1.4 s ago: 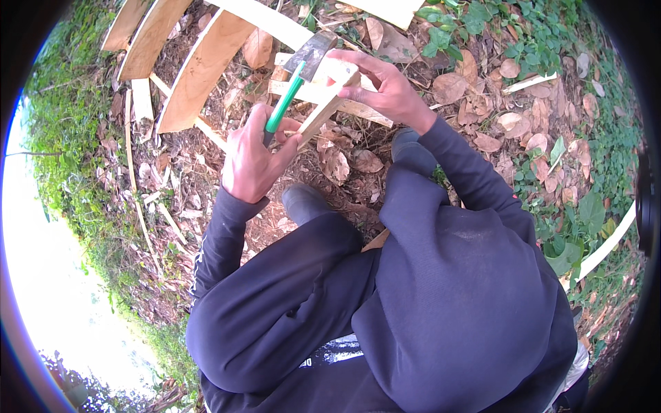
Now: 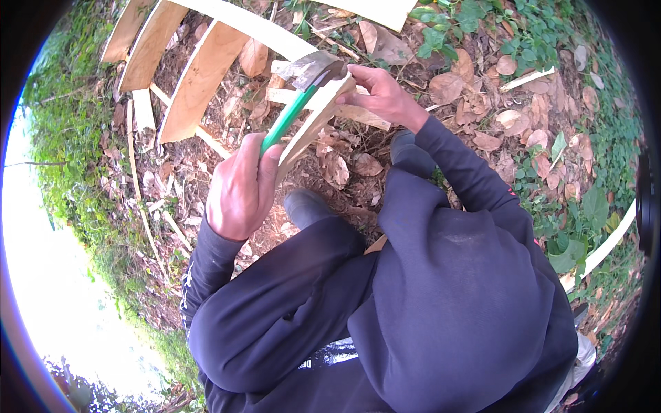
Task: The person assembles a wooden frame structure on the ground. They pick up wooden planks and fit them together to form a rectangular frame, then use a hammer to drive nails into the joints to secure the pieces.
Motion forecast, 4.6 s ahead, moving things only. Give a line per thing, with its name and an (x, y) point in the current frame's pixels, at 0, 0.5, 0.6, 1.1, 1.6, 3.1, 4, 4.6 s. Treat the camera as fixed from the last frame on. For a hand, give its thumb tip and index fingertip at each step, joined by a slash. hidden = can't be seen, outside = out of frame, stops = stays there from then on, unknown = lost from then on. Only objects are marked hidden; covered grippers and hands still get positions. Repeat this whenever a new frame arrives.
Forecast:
claw hammer with green handle: (299, 101) (280, 117) (276, 116) (286, 111) (287, 108) (289, 102) (284, 107) (301, 109)
right hand: (340, 102)/(332, 82) (339, 99)/(333, 86) (338, 98)/(331, 84) (339, 97)/(331, 85) (343, 93)/(333, 71) (351, 86)/(336, 61) (343, 99)/(331, 56) (338, 102)/(323, 64)

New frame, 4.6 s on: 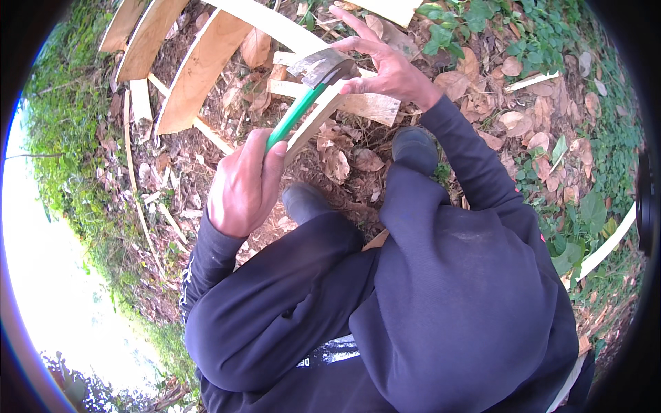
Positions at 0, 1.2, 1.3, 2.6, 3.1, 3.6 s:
claw hammer with green handle: (305, 101) (250, 85) (259, 93) (281, 93) (278, 88) (270, 96)
wooden frame with slats: (219, 47) (213, 92) (199, 43) (217, 44) stops
left hand: (278, 148)/(274, 140) (268, 152)/(263, 143) (261, 154)/(255, 146) (298, 155)/(285, 133) (293, 143)/(285, 132) (250, 142)/(247, 134)
right hand: (342, 96)/(328, 56) (342, 92)/(326, 28) (342, 94)/(325, 28) (355, 80)/(342, 71) (354, 81)/(343, 73) (353, 85)/(344, 80)

